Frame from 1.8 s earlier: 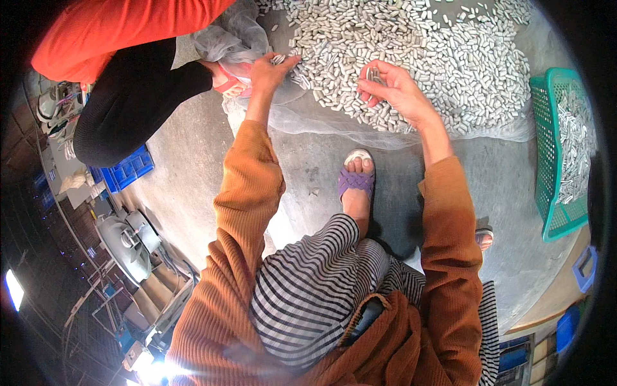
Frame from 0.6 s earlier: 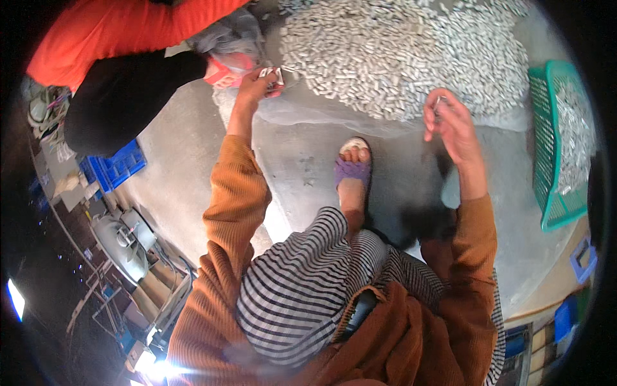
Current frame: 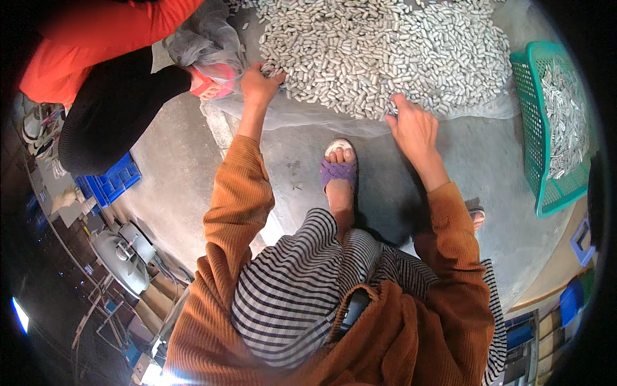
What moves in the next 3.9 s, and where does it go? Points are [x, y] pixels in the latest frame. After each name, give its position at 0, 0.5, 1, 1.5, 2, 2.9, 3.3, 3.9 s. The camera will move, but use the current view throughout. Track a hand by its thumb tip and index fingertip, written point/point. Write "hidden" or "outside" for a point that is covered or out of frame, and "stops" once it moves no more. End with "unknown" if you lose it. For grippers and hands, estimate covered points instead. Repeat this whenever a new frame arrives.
bunch of small silver metal pieces: [269, 70] [270, 73] [264, 73] [256, 73] [247, 73] hidden hidden hidden
bunch of small silver metal pieces: [392, 108] [455, 98] [513, 90] [512, 104] [508, 103] [575, 139] hidden hidden
left hand: [284, 76]/[265, 66] [281, 77]/[272, 70] [282, 76]/[264, 70] [266, 72]/[253, 69] [256, 58]/[259, 59] [407, 5]/outside [372, 36]/[371, 29] [320, 53]/[325, 40]
right hand: [389, 115]/[397, 109] [429, 99]/[438, 99] [529, 85]/[524, 81] [526, 90]/[518, 80] [533, 86]/[495, 69] [587, 147]/[583, 133] [505, 111]/[510, 104] [492, 116]/[497, 116]

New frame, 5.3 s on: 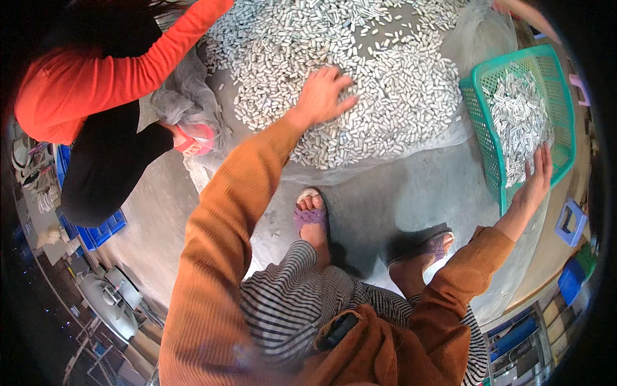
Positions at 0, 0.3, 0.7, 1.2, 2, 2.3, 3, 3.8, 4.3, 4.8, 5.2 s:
left hand: [349, 98]/[344, 86] [280, 127]/[279, 112] [329, 99]/[323, 85] [329, 107]/[336, 85] [268, 61]/[237, 50] [313, 49]/[277, 27] [294, 91]/[291, 62] [352, 56]/[330, 29] [304, 84]/[299, 60] [352, 41]/[352, 40] [357, 54]/[350, 49]
right hand: [538, 146]/[544, 139] [507, 128]/[511, 124] [504, 125]/[502, 122] [506, 124]/[503, 121] outside [317, 12]/[329, 6] [362, 79]/[368, 54] [357, 19]/[358, 12] [430, 84]/[424, 69] [366, 25]/[358, 19] [385, 25]/[383, 18]

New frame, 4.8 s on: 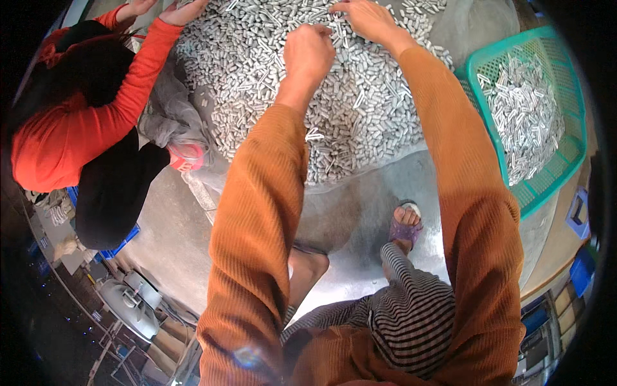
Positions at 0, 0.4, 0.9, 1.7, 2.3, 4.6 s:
bunch of small silver metal pieces: hidden hidden hidden hidden [250, 76] [307, 107]
bunch of small silver metal pieces: hidden hidden hidden [338, 51] hidden [368, 85]
left hand: [332, 39]/[333, 37] [340, 53]/[333, 47] [259, 46]/[248, 54] [284, 68]/[279, 65] [253, 56]/[256, 55] [324, 108]/[308, 110]
right hand: [349, 18]/[340, 12] [369, 17]/[366, 8] [337, 48]/[348, 39] [332, 63]/[333, 55] [321, 62]/[321, 56] [357, 73]/[350, 80]

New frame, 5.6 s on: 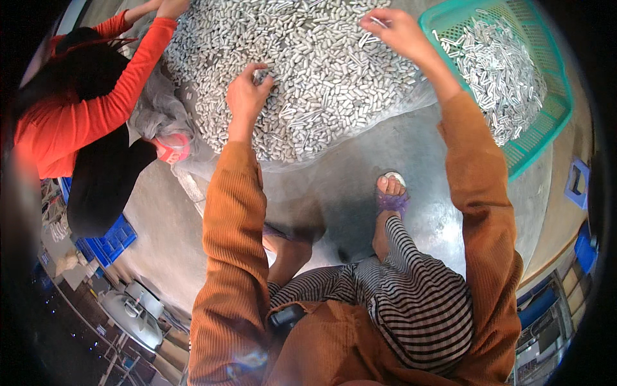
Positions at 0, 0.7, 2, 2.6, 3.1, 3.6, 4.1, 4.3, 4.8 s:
bunch of small silver metal pieces: [259, 76] outside [460, 64] [455, 63] [477, 74] hidden hidden hidden hidden
bunch of small silver metal pieces: [380, 23] [516, 35] hidden hidden hidden hidden hidden hidden hidden
bunch of small silver metal pieces: hidden hidden hidden hidden hidden hidden [302, 102] [304, 88] [332, 67]
bunch of small silver metal pieces: hidden hidden hidden hidden hidden hidden [368, 68] [383, 54] [389, 62]
left hand: [270, 78]/[268, 71] [470, 0]/outside [472, 74]/[471, 65] [469, 74]/[463, 63] [489, 89]/[497, 83] [255, 63]/[255, 57] [318, 98]/[313, 95] [314, 87]/[316, 82] [343, 68]/[342, 67]
right hand: [368, 18]/[366, 20] [503, 28]/[518, 21] [436, 116]/[464, 89] [435, 115]/[461, 88] [458, 136]/[490, 116] [368, 67]/[360, 61] [367, 73]/[368, 66] [379, 53]/[375, 53] [383, 69]/[384, 57]

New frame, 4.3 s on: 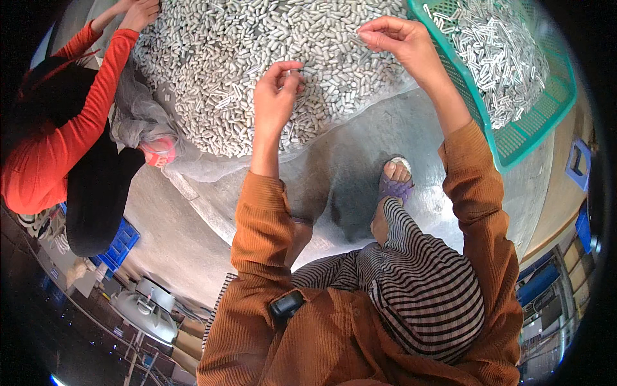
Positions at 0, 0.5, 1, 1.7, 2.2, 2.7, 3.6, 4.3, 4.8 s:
bunch of small silver metal pieces: [286, 77] [316, 52] [341, 58] [275, 66] [226, 78] [271, 98] [200, 100] [169, 110] [217, 102]
bunch of small silver metal pieces: [371, 35] [378, 43] [372, 22] hidden hidden [292, 102] [265, 56] [282, 66] [296, 75]
left hand: [297, 76]/[299, 69] [328, 52]/[327, 51] [353, 58]/[345, 54] [311, 41]/[311, 51] [205, 63]/[226, 63] [281, 102]/[273, 95] [201, 87]/[205, 84] [154, 105]/[163, 98] [232, 103]/[227, 100]
right hand: [366, 34]/[362, 34] [372, 51]/[373, 37] [364, 28]/[363, 22] [364, 33]/[376, 41] [289, 63]/[287, 37] [298, 104]/[294, 97] [256, 65]/[260, 62] [227, 101]/[229, 89] [290, 60]/[275, 62]

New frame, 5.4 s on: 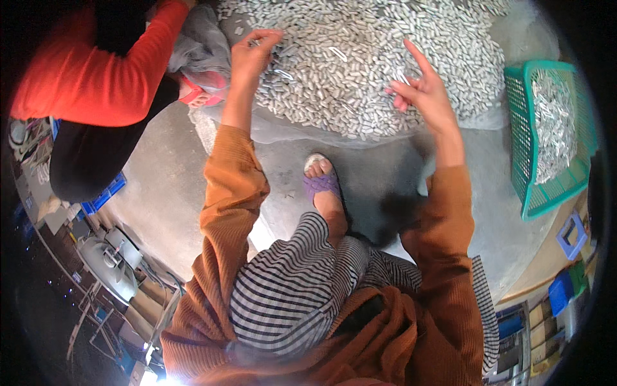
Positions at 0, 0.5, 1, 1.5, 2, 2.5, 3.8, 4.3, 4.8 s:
bunch of small silver metal pieces: [255, 42] [274, 48] [328, 51] [316, 68] [339, 94] [369, 59] [368, 73] [338, 66] [334, 66]
bunch of small silver metal pieces: [401, 81] [429, 66] [517, 77] hidden hidden hidden hidden hidden hidden
bunch of small silver metal pieces: hidden hidden hidden hidden hidden hidden [463, 97] [425, 88] [396, 115]
left hand: [280, 36]/[276, 37] [294, 48]/[284, 50] [337, 56]/[337, 48] [333, 61]/[332, 64] [349, 102]/[345, 96] [392, 71]/[391, 68] [390, 91]/[383, 89] [359, 60]/[364, 62] [361, 78]/[355, 81]
right hand: [393, 82]/[404, 44] [403, 61]/[410, 56] [516, 86]/[518, 79] [561, 110]/[565, 110] [384, 114]/[399, 109] [418, 41]/[427, 44] [472, 75]/[452, 72] [420, 82]/[417, 80] [387, 117]/[395, 113]

